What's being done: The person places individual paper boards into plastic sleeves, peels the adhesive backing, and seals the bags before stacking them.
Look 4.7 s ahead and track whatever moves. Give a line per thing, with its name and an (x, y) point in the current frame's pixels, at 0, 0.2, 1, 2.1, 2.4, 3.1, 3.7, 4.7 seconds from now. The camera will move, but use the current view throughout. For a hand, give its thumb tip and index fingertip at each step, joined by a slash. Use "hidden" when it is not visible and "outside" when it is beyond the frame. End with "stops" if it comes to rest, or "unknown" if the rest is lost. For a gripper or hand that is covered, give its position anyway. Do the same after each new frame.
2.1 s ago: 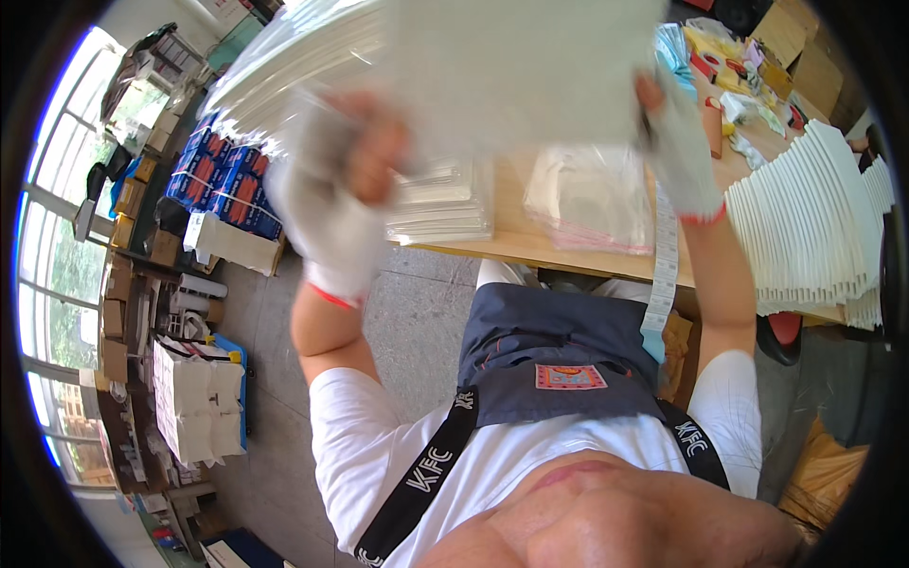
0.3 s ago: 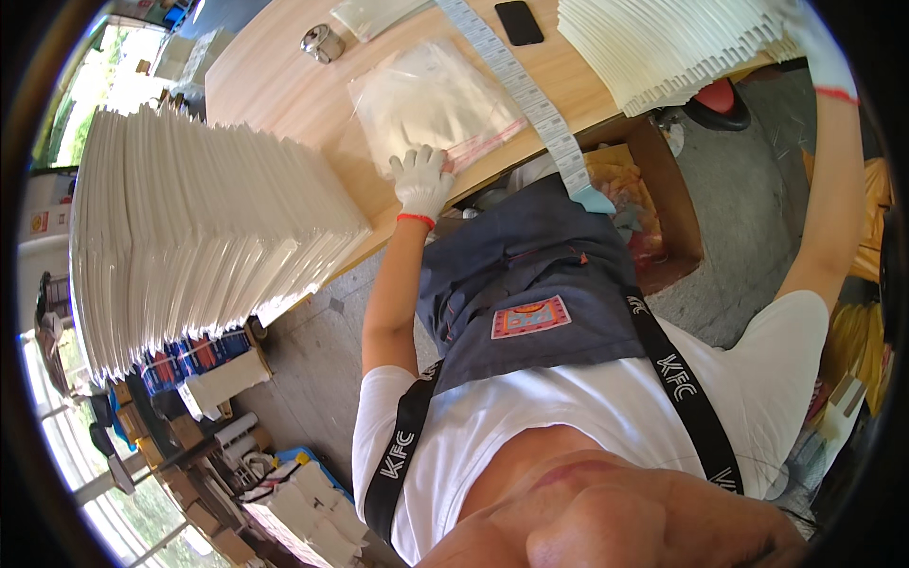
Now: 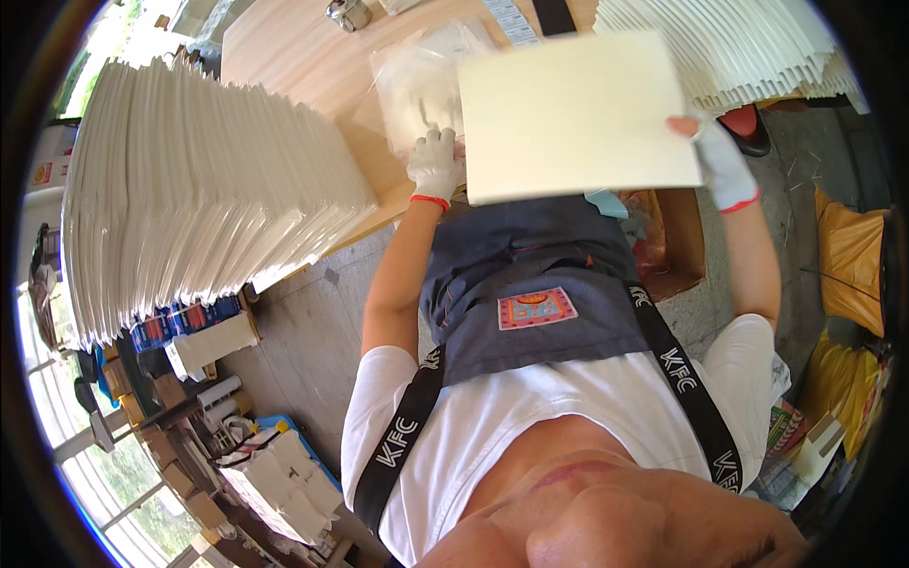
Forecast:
cream paper board: (575, 116) (557, 167) (518, 144) (466, 112) (468, 119) (472, 125) (462, 139) (472, 137)
clear plastic sleeve: (423, 85) (446, 86) (435, 91) (464, 115) (466, 123) (471, 128) (462, 136) (472, 137)
long strip of barcode labels: (508, 20) (508, 20) (508, 20) (508, 20) (508, 20) (508, 20) (508, 20) (579, 120)
left hand: (460, 151)/(448, 142) (460, 157)/(454, 145) (432, 168)/(436, 150) (480, 198)/(493, 199) (469, 203)/(473, 205) (446, 216)/(447, 212) (446, 214)/(440, 219) (551, 193)/(559, 189)
right hand: (671, 116)/(647, 99) (632, 157)/(607, 143) (580, 169)/(571, 153) (514, 188)/(501, 191) (489, 197)/(487, 196) (674, 226)/(679, 222) (534, 165)/(542, 162) (621, 192)/(618, 176)

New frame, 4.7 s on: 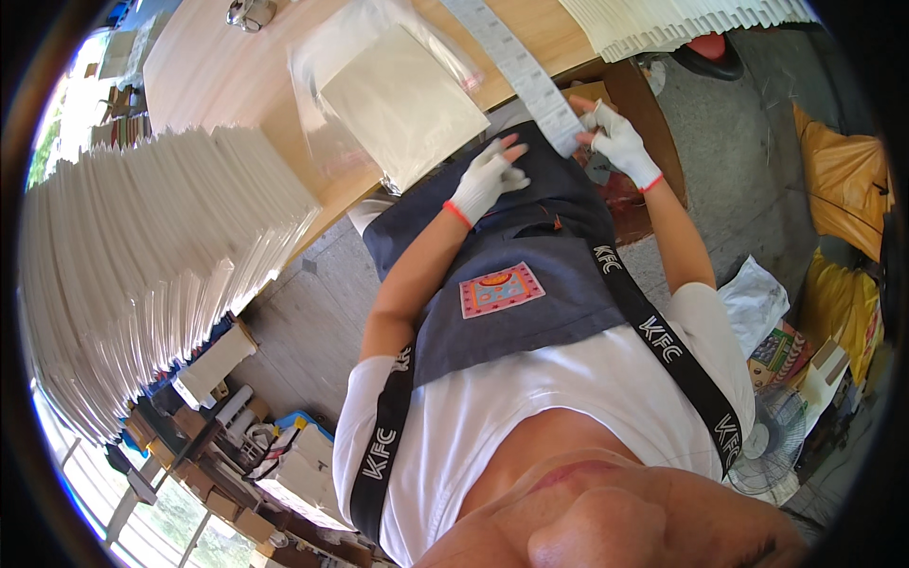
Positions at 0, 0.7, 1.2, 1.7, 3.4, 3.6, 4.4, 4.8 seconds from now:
cream paper board: (405, 106) (405, 106) (383, 96) (68, 304) hidden hidden hidden hidden
clear plastic sleeve: (405, 106) (405, 106) (383, 96) (68, 304) hidden hidden hidden hidden
cream paper board: hidden hidden hidden hidden hidden hidden (471, 146) (461, 101)
long strip of barcode labels: (518, 68) (485, 57) stops
small barcode sticker: hidden (397, 61) (369, 51) hidden hidden hidden hidden hidden
left hand: (502, 151)/(511, 144) (479, 161)/(490, 156) (366, 176)/(364, 166) (111, 472)/(89, 476) (383, 144)/(367, 121) (399, 120)/(393, 116) (369, 127)/(373, 111) (351, 133)/(352, 119)
right hand: (581, 139)/(575, 121) (405, 43)/(406, 43) (452, 62)/(479, 66) unknown

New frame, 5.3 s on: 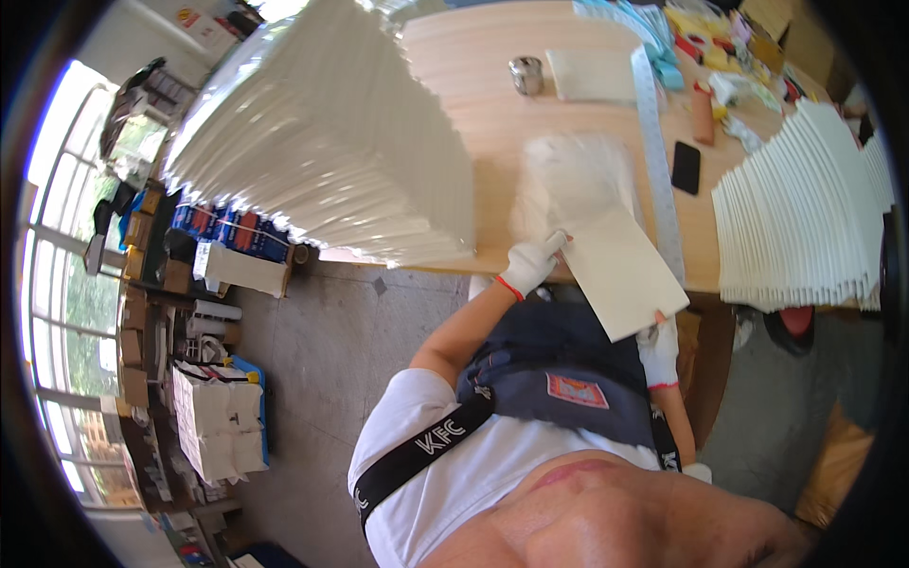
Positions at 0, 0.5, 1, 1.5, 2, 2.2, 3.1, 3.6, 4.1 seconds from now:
cream paper board: (619, 270) (613, 271) (600, 240) (587, 222) (584, 234) (584, 235) (576, 241) (574, 238) (568, 244)
clear plastic sleeve: (579, 192) (577, 194) (591, 211) (585, 222) (582, 236) (582, 238) (575, 245) stops
left hand: (548, 253)/(563, 244) (571, 254)/(571, 243) (578, 311)/(582, 313) (560, 296)/(561, 302) (544, 299)/(551, 304) (545, 295)/(552, 302) (529, 305)/(530, 307) (531, 304)/(527, 302) (523, 292)/(521, 283)
right hand: (657, 312)/(659, 297) (656, 315)/(654, 304) (623, 304)/(616, 295) (575, 280)/(567, 260) (562, 303)/(566, 302) (559, 308)/(562, 305) (704, 367)/(701, 371) (619, 304)/(620, 286) (621, 283)/(620, 287)

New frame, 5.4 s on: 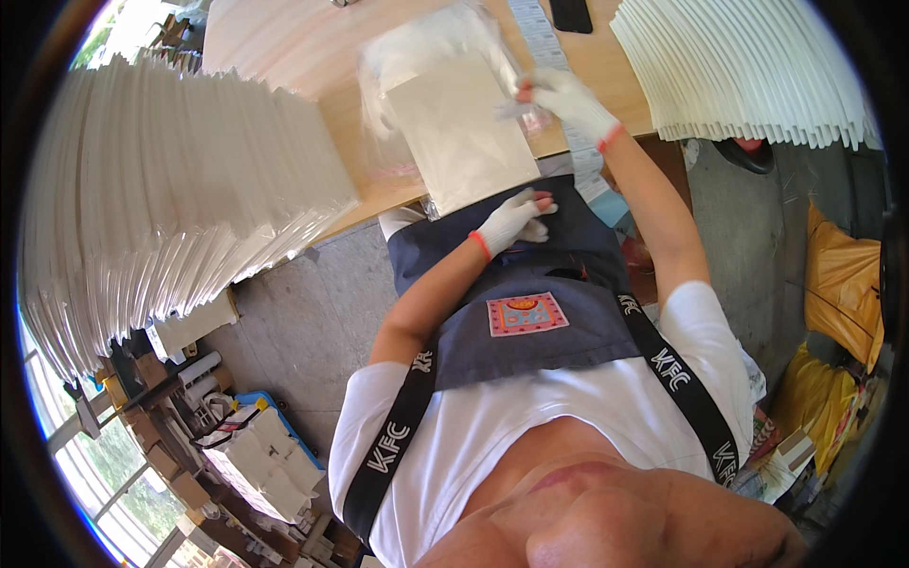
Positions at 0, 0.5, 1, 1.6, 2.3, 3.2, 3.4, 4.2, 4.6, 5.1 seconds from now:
cream paper board: (462, 131) (462, 128) (313, 28) hidden hidden hidden hidden hidden hidden hidden
clear plastic sleeve: (462, 131) (462, 128) (313, 28) hidden hidden hidden hidden hidden hidden hidden
cream paper board: hidden hidden hidden hidden hidden (633, 94) (540, 179) (504, 146) (491, 141) (464, 115)
clear plastic sleeve: hidden hidden hidden (448, 99) (448, 99) (418, 86) (443, 71) (433, 81) (448, 96) (459, 116)
small barcode sticker: (508, 109) (462, 74) hidden hidden hidden hidden hidden hidden hidden hidden
left hand: (539, 201)/(544, 199) (429, 199)/(431, 195) (267, 343)/(240, 305) (99, 344)/(87, 325) (398, 222)/(400, 212) (440, 142)/(433, 127) (422, 137)/(421, 126) (438, 143)/(430, 134) (484, 195)/(490, 193) (461, 200)/(467, 200)
right hand: (527, 97)/(525, 94) (492, 69)/(510, 62) (482, 44)/(461, 47) unknown

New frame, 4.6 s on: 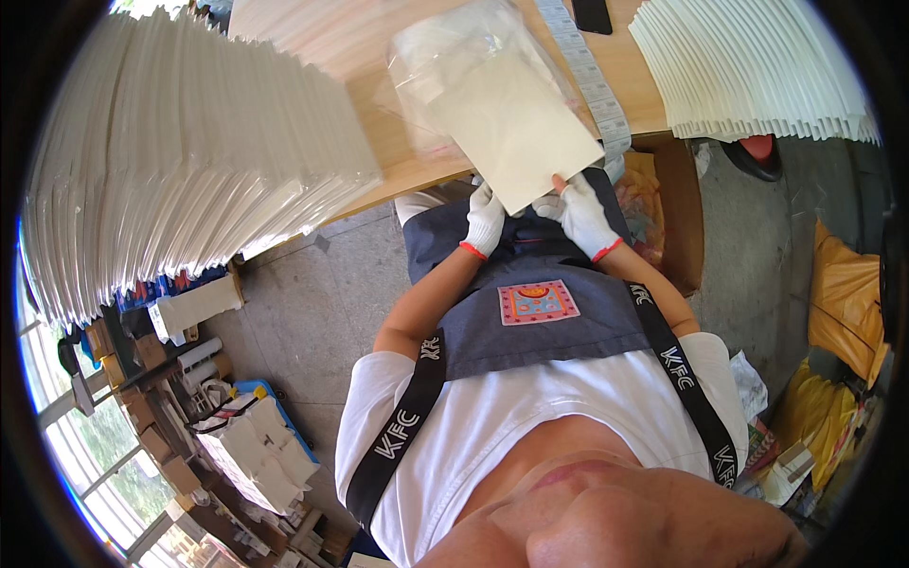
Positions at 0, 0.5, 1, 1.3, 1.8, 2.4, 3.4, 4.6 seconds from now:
cream paper board: (514, 129) (488, 104) (483, 111) (486, 112) (482, 120) (471, 130) (480, 126) (472, 94)
clear plastic sleeve: (476, 82) (485, 102) (482, 116) (485, 116) (482, 125) (471, 130) (480, 126) (472, 94)
long strip of barcode labels: (585, 71) (585, 71) (585, 71) (585, 71) (585, 71) (585, 71) (607, 123) (582, 58)
left hand: (503, 182)/(509, 181) (481, 186)/(486, 187) (467, 198)/(476, 198) (460, 197)/(473, 194) (455, 201)/(451, 197) (445, 191)/(443, 190) (613, 182)/(616, 184) (434, 147)/(437, 149)
right hand: (558, 178)/(550, 167) (511, 179)/(499, 166) (486, 195)/(491, 189) (490, 197)/(491, 191) (645, 223)/(653, 220) (544, 147)/(557, 149) (645, 203)/(650, 196) (554, 118)/(551, 127)

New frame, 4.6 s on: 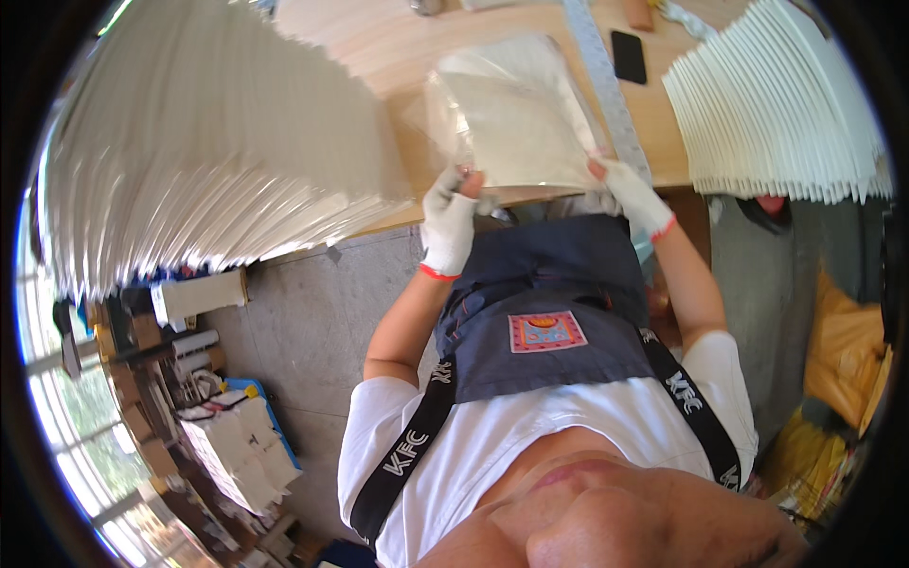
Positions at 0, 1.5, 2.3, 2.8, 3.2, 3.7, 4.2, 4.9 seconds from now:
cream paper board: hidden hidden hidden (816, 147) (598, 219) (565, 181) (535, 158) (552, 136)
clear plastic sleeve: hidden (513, 110) (513, 110) (513, 110) (511, 109) (506, 109) (508, 117) (548, 137)
left hand: (478, 178)/(480, 180) (429, 249)/(428, 236) (472, 227)/(479, 217) (505, 183)/(497, 166) (502, 177)/(501, 162) (483, 184)/(492, 165) (507, 191)/(511, 186) (512, 212)/(515, 216)

